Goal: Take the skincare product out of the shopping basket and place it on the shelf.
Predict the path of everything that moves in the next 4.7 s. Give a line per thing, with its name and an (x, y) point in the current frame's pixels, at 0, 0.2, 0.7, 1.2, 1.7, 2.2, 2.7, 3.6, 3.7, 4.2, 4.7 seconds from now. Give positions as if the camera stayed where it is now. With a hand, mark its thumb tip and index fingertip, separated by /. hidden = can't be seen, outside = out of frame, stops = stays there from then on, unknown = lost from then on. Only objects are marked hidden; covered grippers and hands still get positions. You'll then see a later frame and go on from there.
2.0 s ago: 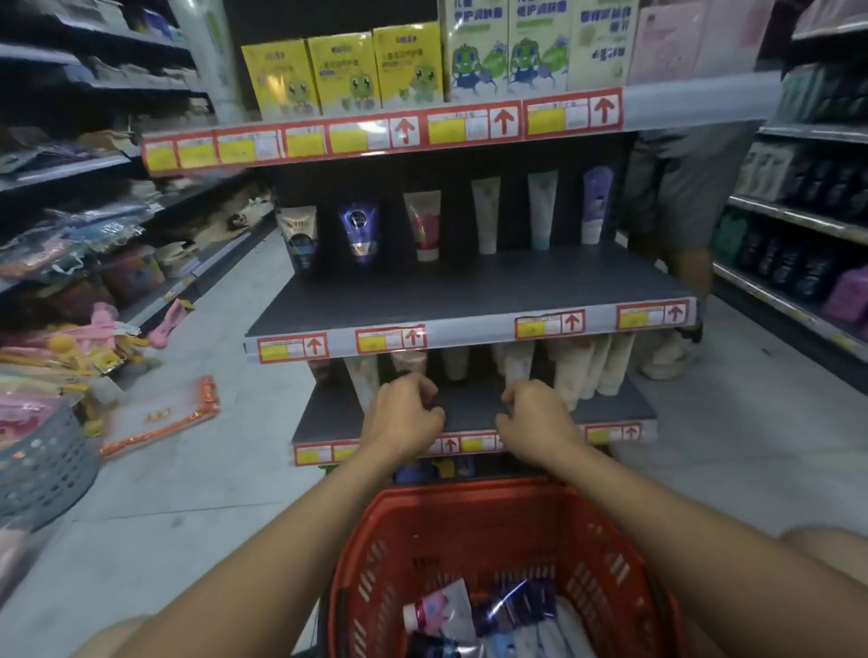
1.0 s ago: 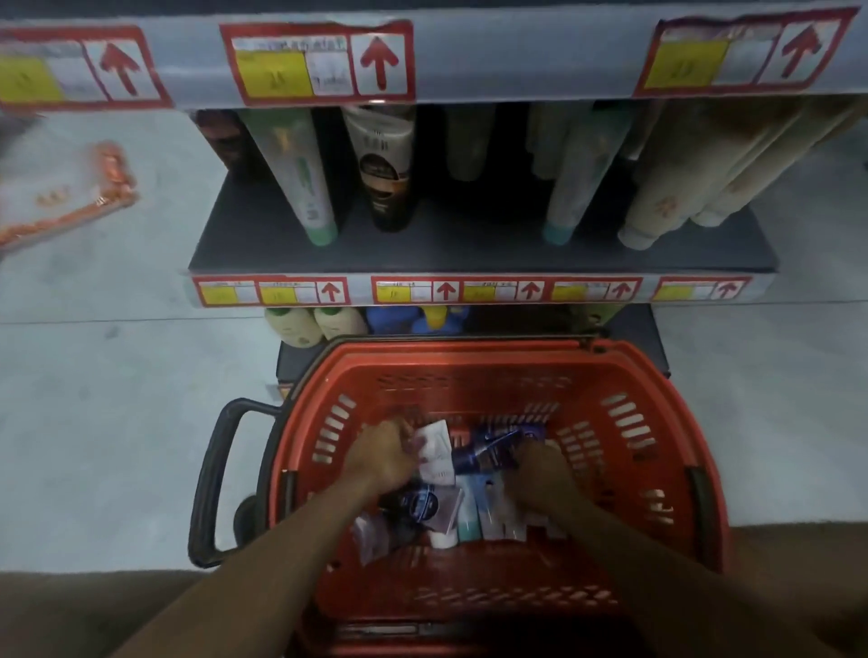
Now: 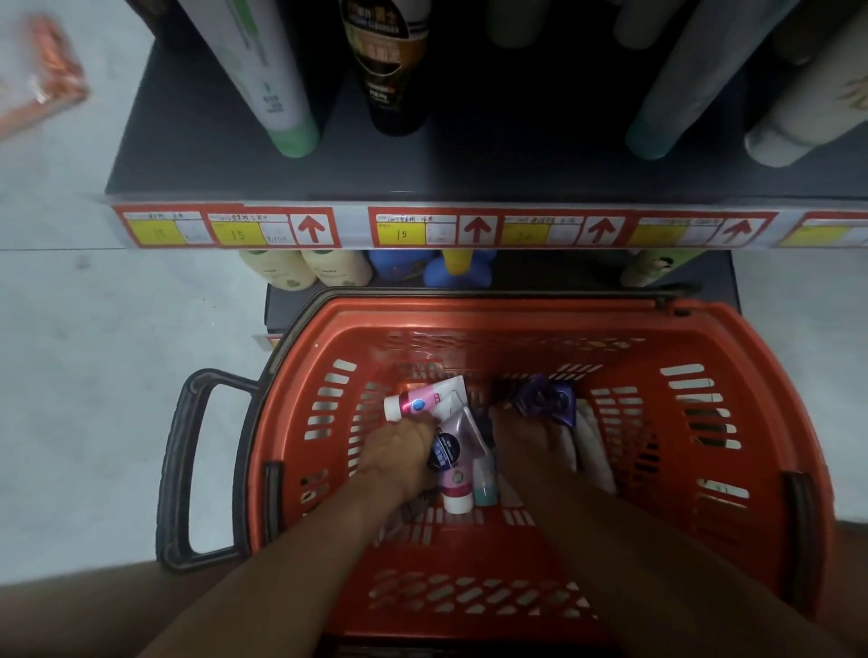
silver and black Softto tube: (450, 446) (451, 433) (459, 435) (450, 438) (353, 547) hidden hidden hidden hidden hidden hidden
blue Nivea Men tube: (542, 403) (547, 402) (564, 396) (605, 388) (719, 360) hidden hidden hidden hidden hidden hidden
left hand: (437, 469)/(432, 421) (459, 471)/(439, 435) (481, 471)/(434, 438) (476, 447)/(413, 422) (469, 435)/(330, 383) unknown
right hand: (467, 414)/(487, 414) (509, 412)/(518, 410) (529, 425)/(571, 417) (551, 419)/(600, 396) (591, 410)/(707, 350) unknown

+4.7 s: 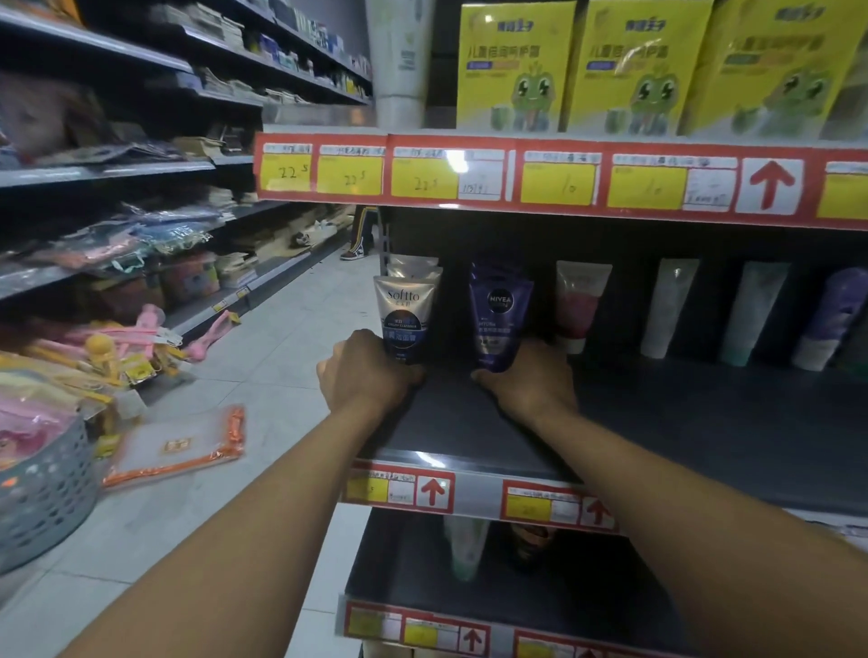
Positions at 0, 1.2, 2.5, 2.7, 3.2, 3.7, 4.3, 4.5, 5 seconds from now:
left hand: (426, 358)/(388, 354) (432, 351)/(396, 348) (510, 422)/(498, 399) (574, 455)/(556, 419) (696, 632)/(676, 593) outside outside outside outside
right hand: (470, 371)/(499, 347) (474, 368)/(496, 355) (612, 435)/(628, 420) (675, 471)/(684, 448) (772, 641)/(772, 615) outside outside outside outside

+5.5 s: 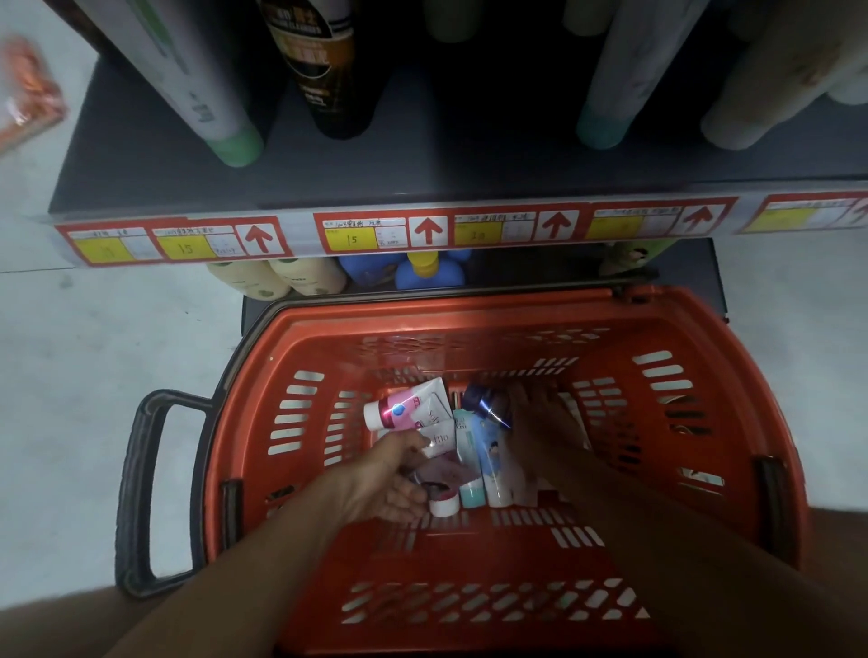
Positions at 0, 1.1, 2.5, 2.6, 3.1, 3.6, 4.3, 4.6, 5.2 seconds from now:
silver and black Softto tube: (434, 473) (432, 448) (416, 432) (405, 436) (285, 442) hidden hidden hidden hidden
blue Nivea Men tube: (488, 404) (503, 405) (543, 423) (538, 418) (555, 340) hidden hidden hidden hidden
left hand: (427, 445)/(432, 471) (430, 428)/(429, 432) (454, 465)/(412, 424) (449, 464)/(402, 422) (395, 469)/(303, 396) unknown
right hand: (508, 433)/(516, 389) (515, 398)/(517, 382) (507, 467)/(520, 449) (499, 486)/(519, 441) (505, 459)/(570, 351) unknown

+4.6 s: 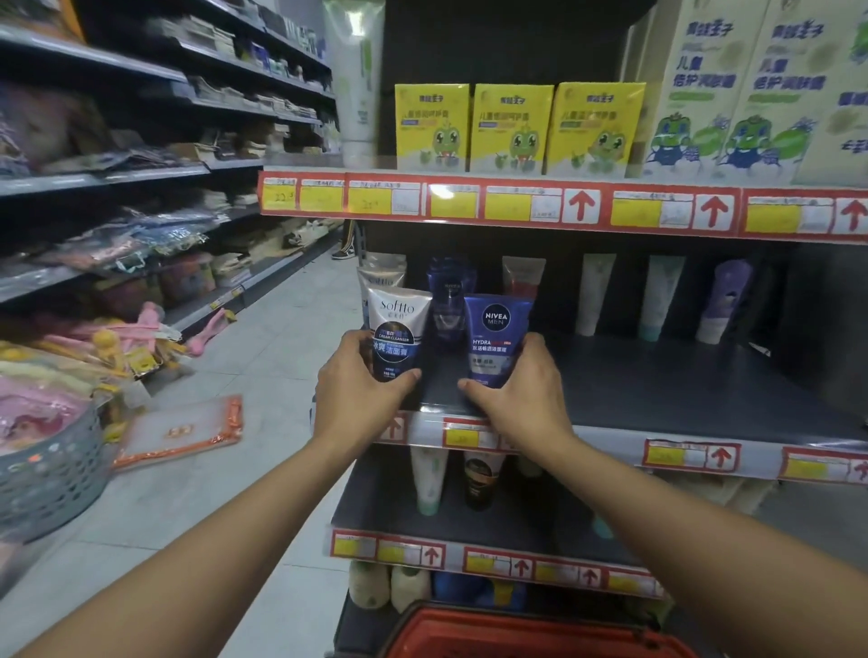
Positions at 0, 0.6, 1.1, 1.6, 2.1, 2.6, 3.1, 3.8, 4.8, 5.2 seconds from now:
silver and black Softto tube: (396, 332) (377, 318) (371, 314) stops
blue Nivea Men tube: (494, 338) (449, 324) (440, 318) stops
left hand: (419, 368)/(373, 331) (396, 361)/(366, 332) (390, 350)/(359, 326) (387, 343)/(355, 326) (389, 347)/(346, 320) (394, 365)/(377, 331) (496, 401)/(484, 358) (569, 529)/(563, 495) outside outside
right hand: (462, 382)/(505, 343) (426, 368)/(466, 332) (421, 361)/(453, 328) (422, 360)/(442, 334) (428, 355)/(448, 340) (501, 360)/(505, 344) (581, 388)/(582, 369) (626, 524)/(623, 511) outside outside

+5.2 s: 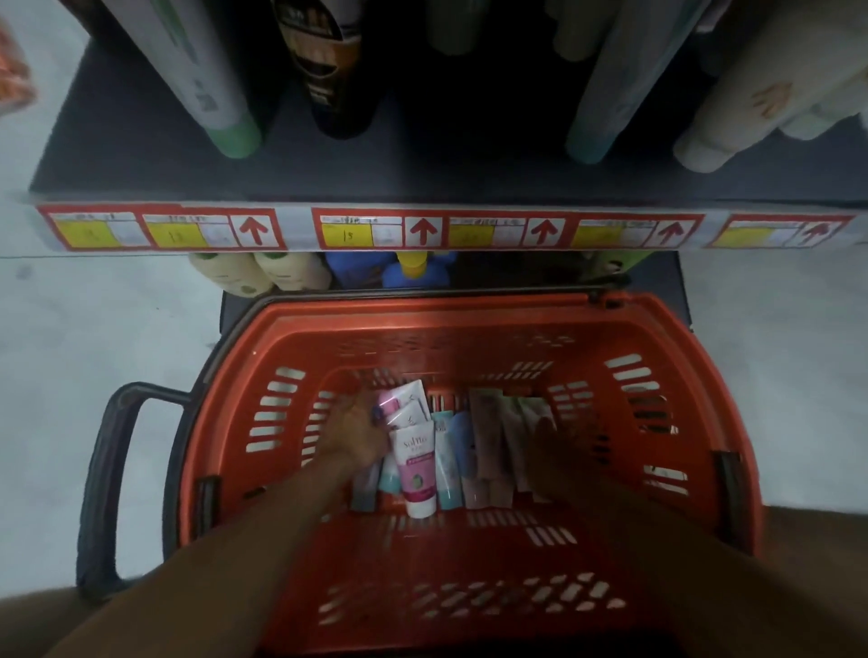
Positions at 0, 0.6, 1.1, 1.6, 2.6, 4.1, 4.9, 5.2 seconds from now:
pink and white tube with blue dot: (396, 403) (402, 415) (391, 418) (402, 419) (532, 202) hidden hidden hidden
slim white and green tube: (538, 421) (529, 421) (512, 422) (524, 408) outside hidden hidden hidden
pink and white Softto tube: (406, 419) (389, 463) (373, 453) stops
left hand: (385, 426)/(385, 409) (390, 422)/(381, 404) (393, 445)/(363, 424) (421, 447)/(377, 435) (630, 377)/(420, 230) unknown
right hand: (525, 449)/(534, 432) (527, 453)/(540, 417) (508, 454)/(540, 395) (517, 449)/(544, 416) (707, 309)/outside unknown

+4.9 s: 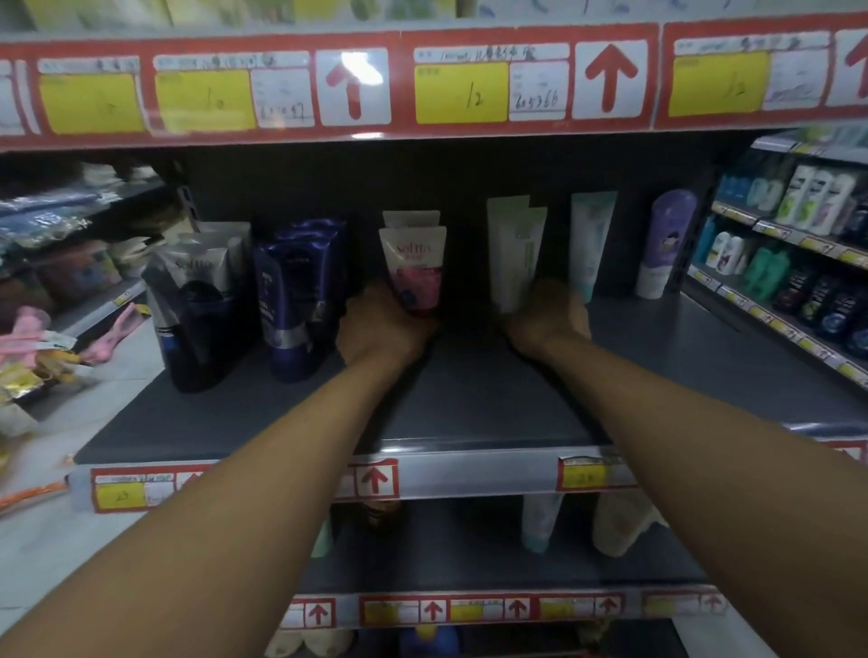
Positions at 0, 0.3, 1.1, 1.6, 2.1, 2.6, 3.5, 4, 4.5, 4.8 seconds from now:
left hand: (445, 316)/(392, 293) (446, 311)/(405, 298) (440, 305)/(399, 297) (440, 320)/(377, 297) (434, 356)/(409, 330) (434, 432)/(424, 392) outside outside outside outside
right hand: (495, 318)/(527, 301) (495, 309)/(525, 293) (494, 303)/(522, 297) (492, 314)/(523, 309) (514, 345)/(525, 309) (535, 435)/(537, 402) outside outside outside outside

